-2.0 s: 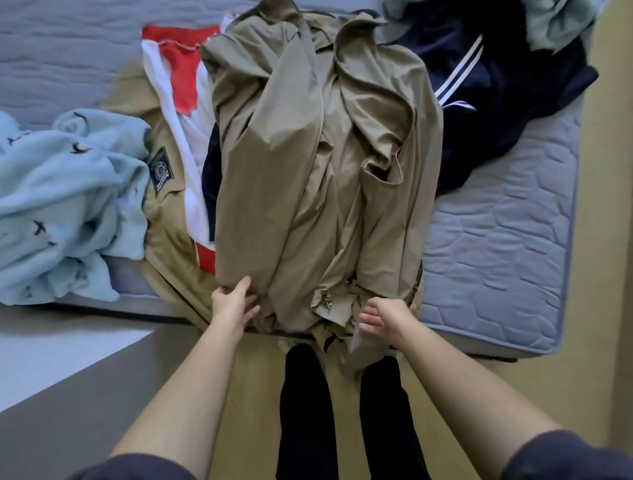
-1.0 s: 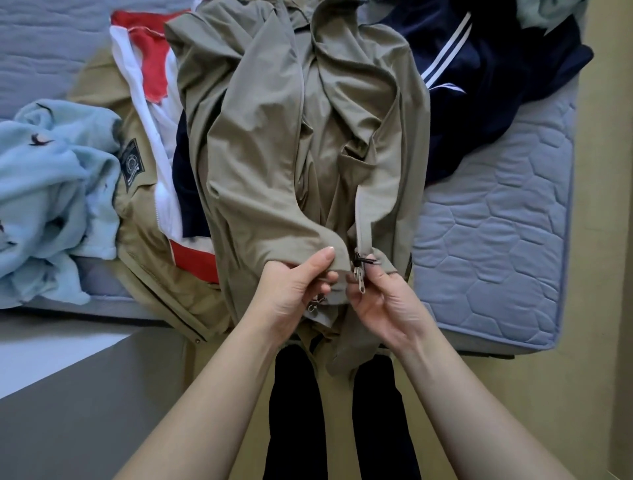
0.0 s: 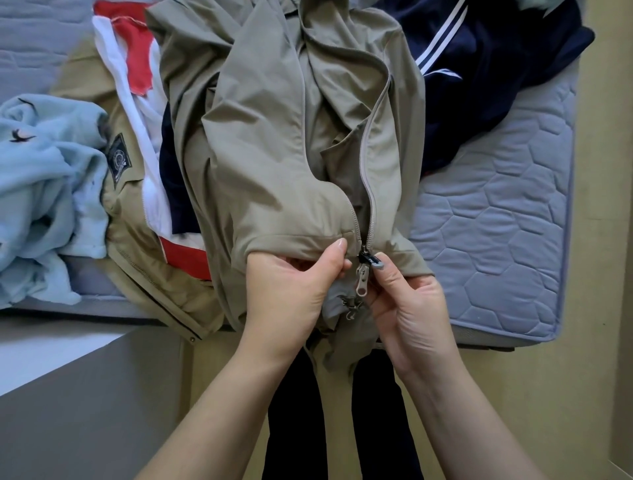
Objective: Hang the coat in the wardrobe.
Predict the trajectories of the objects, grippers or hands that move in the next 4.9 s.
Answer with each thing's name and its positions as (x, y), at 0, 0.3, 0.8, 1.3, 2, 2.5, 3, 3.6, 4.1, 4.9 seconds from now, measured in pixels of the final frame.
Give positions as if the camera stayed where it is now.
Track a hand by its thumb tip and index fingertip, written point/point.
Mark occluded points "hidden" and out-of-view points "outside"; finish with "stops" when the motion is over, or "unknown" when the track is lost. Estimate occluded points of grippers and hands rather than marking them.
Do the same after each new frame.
khaki zip-up coat: (295, 148) (297, 149) (302, 148) (306, 145) (307, 153) (307, 161) (299, 156) (292, 162) (291, 147) (296, 146)
left hand: (342, 236)/(352, 249) (340, 227)/(350, 246) (355, 230)/(362, 246) (354, 241)/(356, 262) (368, 245)/(360, 271) (357, 258)/(346, 282) (345, 254)/(320, 276) (322, 291)/(319, 306) (354, 237)/(325, 256) (318, 255)/(296, 267)
right hand: (370, 256)/(362, 239) (375, 257)/(370, 234) (382, 250)/(377, 234) (386, 247)/(380, 232) (387, 246)/(384, 234) (376, 248)/(375, 247) (365, 260)/(365, 255) (370, 209)/(368, 218) (368, 203)/(367, 210) (374, 103)/(371, 113)

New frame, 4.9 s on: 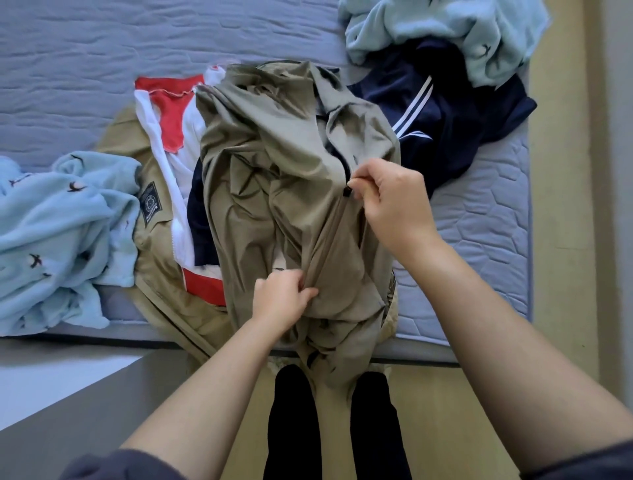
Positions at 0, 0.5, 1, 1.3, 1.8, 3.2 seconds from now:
khaki zip-up coat: (302, 203) (304, 196) (308, 203) (305, 204) (305, 204) (307, 222)
left hand: (317, 282)/(300, 292) (335, 226)/(316, 236) (322, 282)/(310, 291) (319, 285)/(309, 292) (320, 261)/(303, 273) (295, 175)/(297, 177)
right hand: (355, 178)/(354, 184) (346, 192)/(346, 197) (344, 223)/(343, 229) (341, 225)/(340, 230) (344, 208)/(342, 214) (339, 242)/(330, 243)

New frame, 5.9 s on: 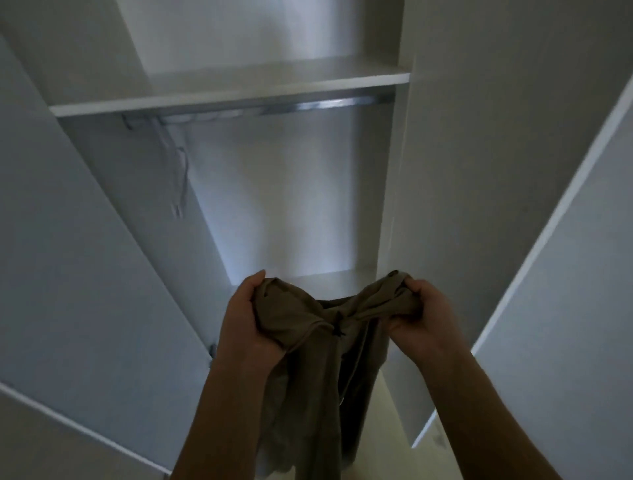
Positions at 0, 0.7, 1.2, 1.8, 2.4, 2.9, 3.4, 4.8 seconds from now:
khaki zip-up coat: (321, 361) (206, 263) (166, 223) (170, 216) (175, 223) (170, 244) (171, 293) (193, 279)
white wire hanger: hidden hidden hidden (177, 174) (185, 163) (201, 193) (225, 250) (231, 257)
left hand: (265, 277)/(289, 274) (161, 204)/(179, 207) (127, 186)/(141, 187) (120, 176)/(134, 180) (131, 181)/(144, 187) (139, 194)/(147, 199) (166, 228)/(167, 236) (142, 179)/(137, 177)
right hand: (398, 282)/(392, 277) (250, 219)/(249, 221) (199, 189)/(199, 193) (175, 178)/(173, 179) (185, 162)/(179, 164) (207, 205)/(202, 210) (216, 224)/(214, 238) (232, 249)/(233, 268)

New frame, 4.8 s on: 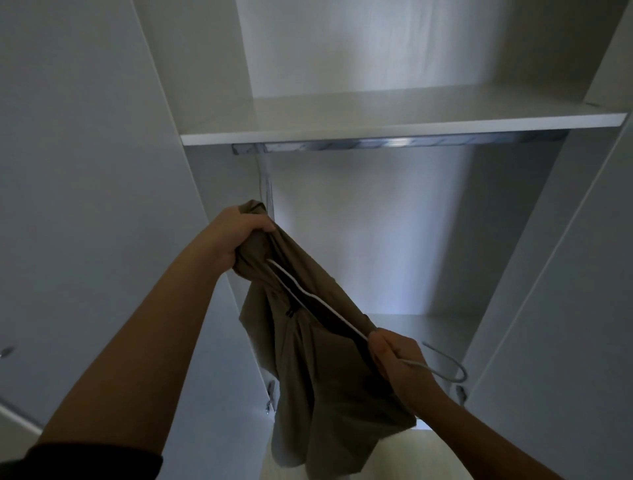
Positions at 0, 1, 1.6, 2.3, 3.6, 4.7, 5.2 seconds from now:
khaki zip-up coat: (321, 366) (385, 388) (420, 311) (410, 252) (419, 252) (417, 256) (412, 249)
white wire hanger: (356, 332) (406, 295) (437, 245) (423, 195) (422, 181) stops
left hand: (273, 229)/(269, 227) (331, 267)/(337, 270) (363, 241)/(362, 246) (364, 197)/(363, 203) (369, 197)/(371, 198) (412, 250)/(407, 256) (400, 260)/(397, 265)
right hand: (370, 330)/(370, 357) (394, 281)/(382, 291) (429, 230)/(429, 240) (421, 179)/(418, 190) (413, 230)/(410, 231) (411, 236)/(412, 239) (414, 207)/(411, 212)

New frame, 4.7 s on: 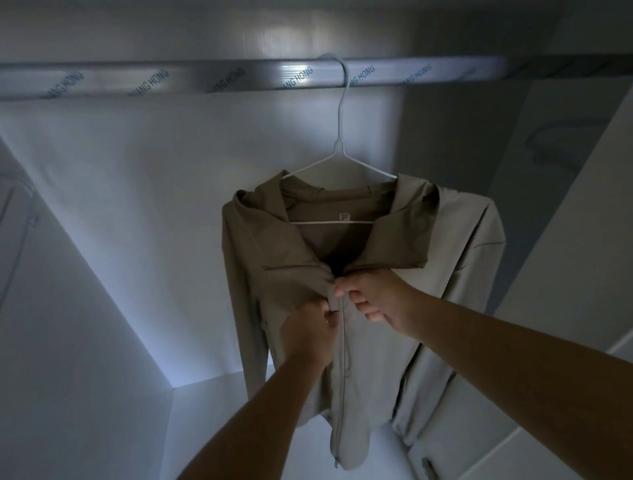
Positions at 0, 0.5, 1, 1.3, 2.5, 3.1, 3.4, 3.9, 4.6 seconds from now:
khaki zip-up coat: (351, 322) (340, 313) (346, 311) (354, 302) (354, 304) (358, 306) (349, 301) (355, 301) (419, 361)
white wire hanger: (339, 166) (339, 166) (333, 162) (331, 162) (328, 163) (330, 168) (328, 166) (344, 163) (385, 156)
left hand: (338, 304)/(331, 314) (319, 324)/(315, 334) (351, 236)/(341, 212) (390, 212)/(368, 210) (287, 183)/(267, 176) (259, 147)/(273, 157) (251, 157)/(267, 155) (344, 165)/(317, 157) (406, 219)/(399, 185)
right hand: (334, 286)/(337, 294) (331, 226)/(326, 239) (434, 232)/(436, 212) (415, 274)/(431, 286) (407, 250)/(403, 246) (435, 237)/(420, 234) (429, 238)/(413, 235) (419, 244)/(409, 247) (488, 313)/(478, 272)

